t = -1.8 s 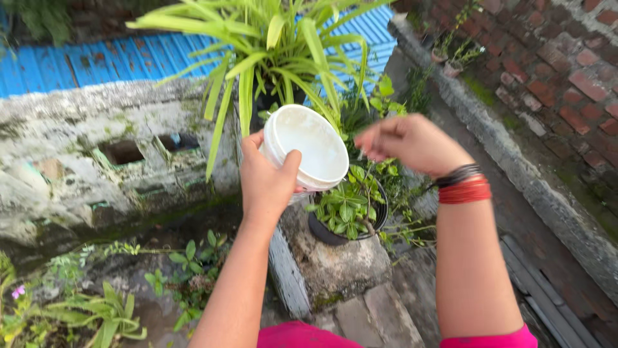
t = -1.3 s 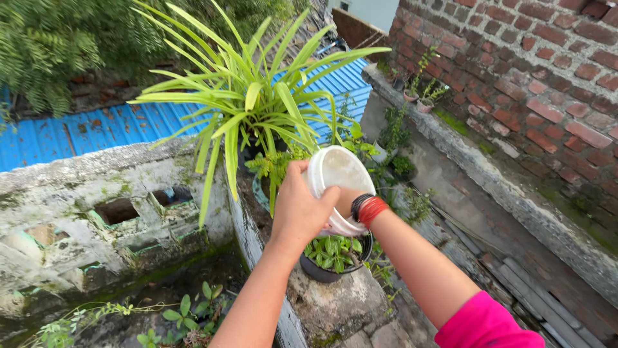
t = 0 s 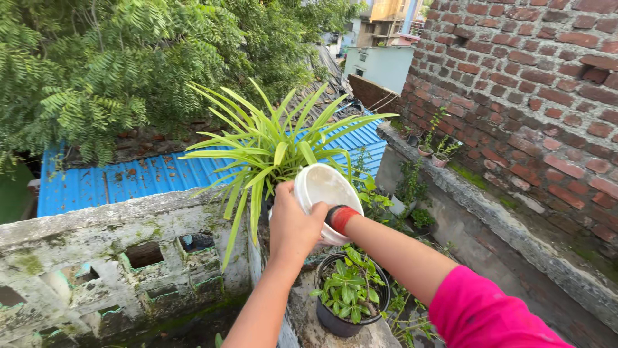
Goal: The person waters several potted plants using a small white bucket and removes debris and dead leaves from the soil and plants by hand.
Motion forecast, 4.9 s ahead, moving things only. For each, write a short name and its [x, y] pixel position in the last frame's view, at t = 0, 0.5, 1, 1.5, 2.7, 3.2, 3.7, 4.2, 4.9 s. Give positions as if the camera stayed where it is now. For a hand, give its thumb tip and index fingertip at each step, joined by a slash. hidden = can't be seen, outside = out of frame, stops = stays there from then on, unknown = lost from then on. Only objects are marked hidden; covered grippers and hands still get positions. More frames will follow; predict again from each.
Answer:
small white plastic bucket: [324, 201] [267, 210] [297, 188] [284, 202] [358, 130] [339, 89] [354, 148] [348, 199] [286, 224]
left hand: [319, 203]/[291, 184] [256, 204]/[232, 199] [294, 189]/[262, 174] [274, 198]/[250, 193] [297, 135]/[288, 135] [297, 132]/[301, 132] [288, 157]/[291, 161] [316, 199]/[314, 209] [271, 220]/[255, 223]
right hand: [308, 232]/[309, 230] [305, 107]/[295, 107] [295, 199]/[294, 198] [331, 98]/[329, 100] [362, 103]/[375, 118] [317, 93]/[345, 88] [365, 139]/[379, 145] [382, 202]/[384, 198] [276, 247]/[271, 250]

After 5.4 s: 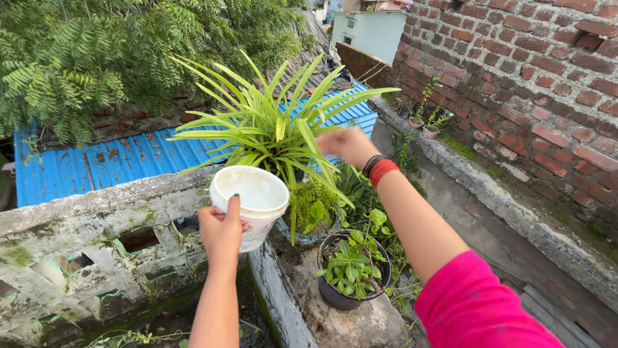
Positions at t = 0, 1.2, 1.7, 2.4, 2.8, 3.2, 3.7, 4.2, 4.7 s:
small white plastic bucket: [248, 204] [310, 194] [322, 211] [301, 200] [302, 199] [330, 217] [300, 209] [308, 209] [325, 218]
left hand: [235, 195]/[224, 208] [307, 194]/[288, 199] [317, 209]/[295, 212] [305, 198]/[286, 210] [308, 199]/[289, 209] [345, 217]/[320, 218] [312, 208]/[289, 213] [318, 206]/[296, 214] [340, 215]/[315, 217]
right hand: [327, 139]/[321, 134] [320, 190]/[315, 181] [298, 239]/[296, 242] [361, 225]/[354, 220] [357, 217]/[355, 211] [325, 223]/[323, 216] [354, 184]/[362, 196] [362, 231]/[358, 227] [335, 224]/[330, 210]

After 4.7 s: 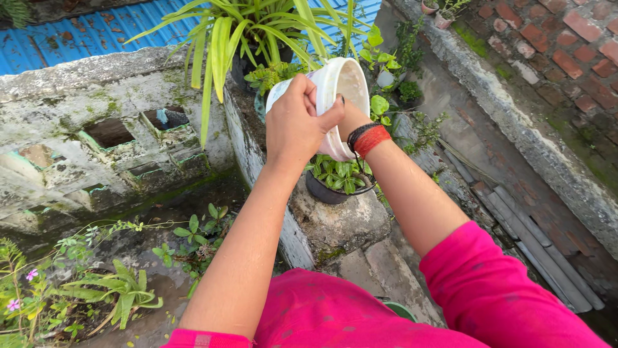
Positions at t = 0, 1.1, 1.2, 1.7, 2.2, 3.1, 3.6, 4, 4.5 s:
small white plastic bucket: [323, 106] [300, 71] [306, 56] [323, 51] [224, 50] [251, 98] [284, 92] [261, 92] [241, 101]
left hand: [343, 103]/[310, 105] [308, 89]/[282, 85] [316, 86]/[289, 80] [335, 112]/[314, 88] [228, 59]/[207, 72] [230, 85]/[224, 103] [266, 82]/[257, 99] [250, 93]/[243, 112] [222, 92]/[215, 111]
right hand: [331, 122]/[326, 106] [375, 100]/[363, 94] [364, 106]/[350, 101] [337, 106]/[325, 98] [337, 74]/[343, 70] outside [375, 38]/[378, 41] [369, 78]/[374, 95] outside

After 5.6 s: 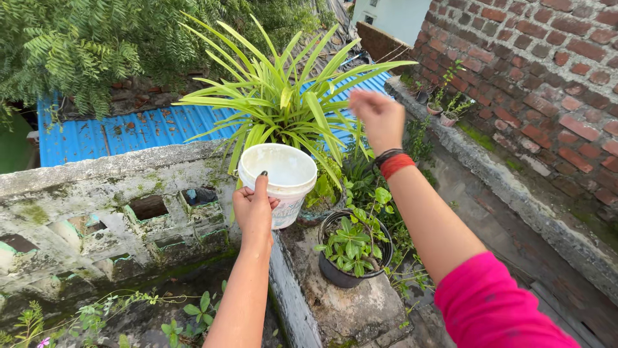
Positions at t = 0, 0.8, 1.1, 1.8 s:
small white plastic bucket: [277, 184] [278, 180] [279, 184] [315, 176]
left hand: [263, 174]/[256, 188] [264, 175]/[257, 188] [258, 176]/[253, 190] [296, 173]/[300, 186]
right hand: [353, 101]/[351, 93] [349, 125]/[350, 122] [355, 151]/[357, 135] [479, 191]/[441, 173]

